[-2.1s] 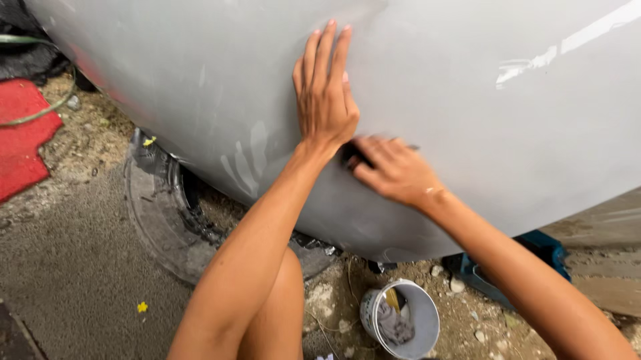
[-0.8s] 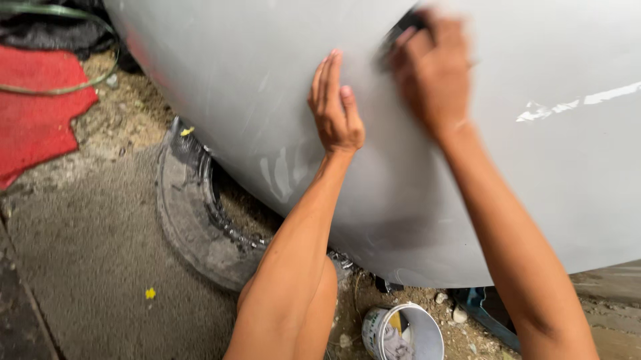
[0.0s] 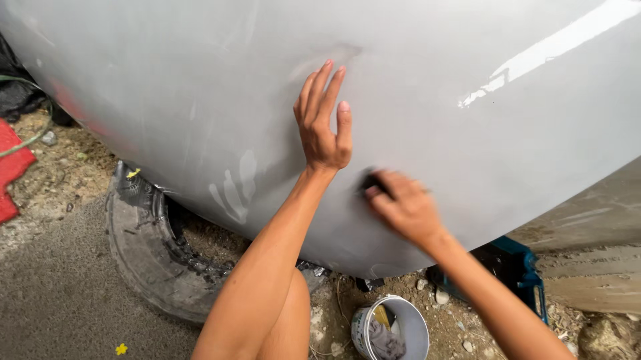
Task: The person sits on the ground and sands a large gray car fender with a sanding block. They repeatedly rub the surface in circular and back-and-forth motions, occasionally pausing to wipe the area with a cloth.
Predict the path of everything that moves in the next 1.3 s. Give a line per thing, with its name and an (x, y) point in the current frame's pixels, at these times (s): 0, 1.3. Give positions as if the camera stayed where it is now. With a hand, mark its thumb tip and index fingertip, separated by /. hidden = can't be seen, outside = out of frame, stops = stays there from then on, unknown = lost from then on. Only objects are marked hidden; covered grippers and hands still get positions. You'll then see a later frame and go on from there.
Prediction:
black and tan sanding block: (379, 185) (418, 230)
left hand: (344, 106)/(342, 71) (348, 126)/(352, 90)
right hand: (378, 198)/(374, 193) (410, 244)/(411, 233)

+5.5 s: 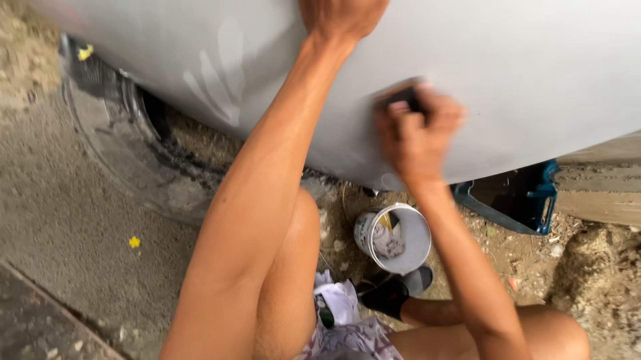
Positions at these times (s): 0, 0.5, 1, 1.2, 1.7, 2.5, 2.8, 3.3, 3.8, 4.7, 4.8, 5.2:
black and tan sanding block: (403, 100) (492, 126) (461, 107) (440, 110) (419, 125) (285, 89) (337, 119) (315, 113) (305, 120) (221, 140) (223, 139) (245, 139)
right hand: (391, 115)/(406, 114) (462, 132)/(494, 128) (442, 110)/(462, 111) (447, 124)/(456, 112) (498, 120)/(509, 112) (499, 116)/(505, 117) (496, 115)/(504, 117) (555, 188)/(569, 186) (419, 317)/(426, 316) (393, 278)/(402, 280) (392, 278)/(400, 280) (403, 276)/(412, 278)

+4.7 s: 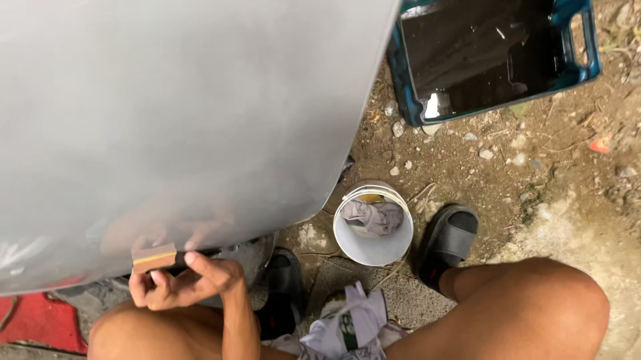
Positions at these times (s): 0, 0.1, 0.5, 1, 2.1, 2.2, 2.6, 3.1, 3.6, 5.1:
black and tan sanding block: (160, 265) (158, 267) (177, 247) (251, 173) (179, 122) (118, 130) (224, 143) (148, 145) (150, 136) (368, 170)
left hand: (187, 252)/(158, 272) (185, 260)/(156, 280) (204, 239)/(177, 254) (271, 164)/(245, 171) (196, 137)/(192, 134) (167, 133)/(140, 129) (238, 151)/(222, 151) (180, 138)/(138, 143) (187, 130)/(153, 136) (389, 182)/(391, 174)
right hand: (455, 201)/(468, 195) (452, 202)/(466, 196) (465, 192)/(480, 184) (561, 131)/(588, 113) (357, 46)/(377, 30) (359, 52)/(375, 33) (367, 57)/(390, 44) (379, 54)/(399, 41) (371, 58)/(398, 41) (335, 77)/(353, 58)

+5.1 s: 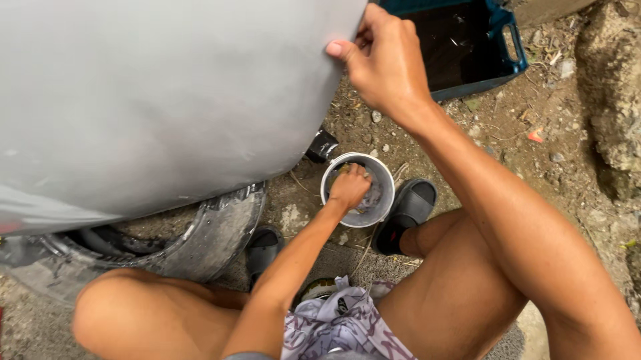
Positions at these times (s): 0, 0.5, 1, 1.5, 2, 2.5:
black and tan sanding block: (346, 172) (346, 174) (279, 60) (313, 35) (299, 110) (290, 121)
left hand: (365, 183)/(366, 176) (366, 178)/(370, 162) (292, 89)/(286, 76) (301, 67)/(297, 60) (308, 118)/(304, 116) (288, 124)/(287, 124)
right hand: (329, 43)/(344, 31) (321, 51)/(332, 28) (335, 30)/(341, 29) unknown

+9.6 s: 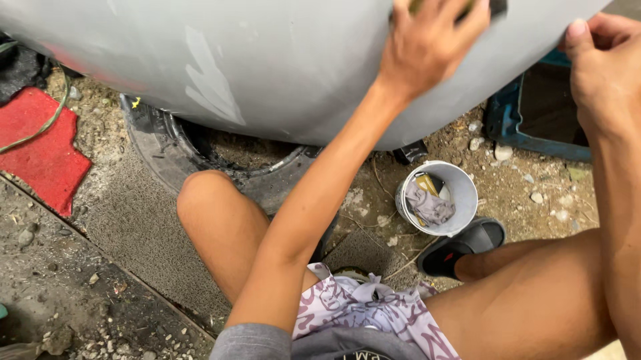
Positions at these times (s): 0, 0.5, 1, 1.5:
black and tan sanding block: (456, 9) (356, 123) (355, 24) hidden
left hand: (462, 30)/(463, 19) (373, 119)/(358, 122) (376, 24)/(342, 9) unknown
right hand: (574, 23)/(561, 27) (581, 28)/(566, 34) (583, 23)/(566, 32) (587, 29)/(569, 38)

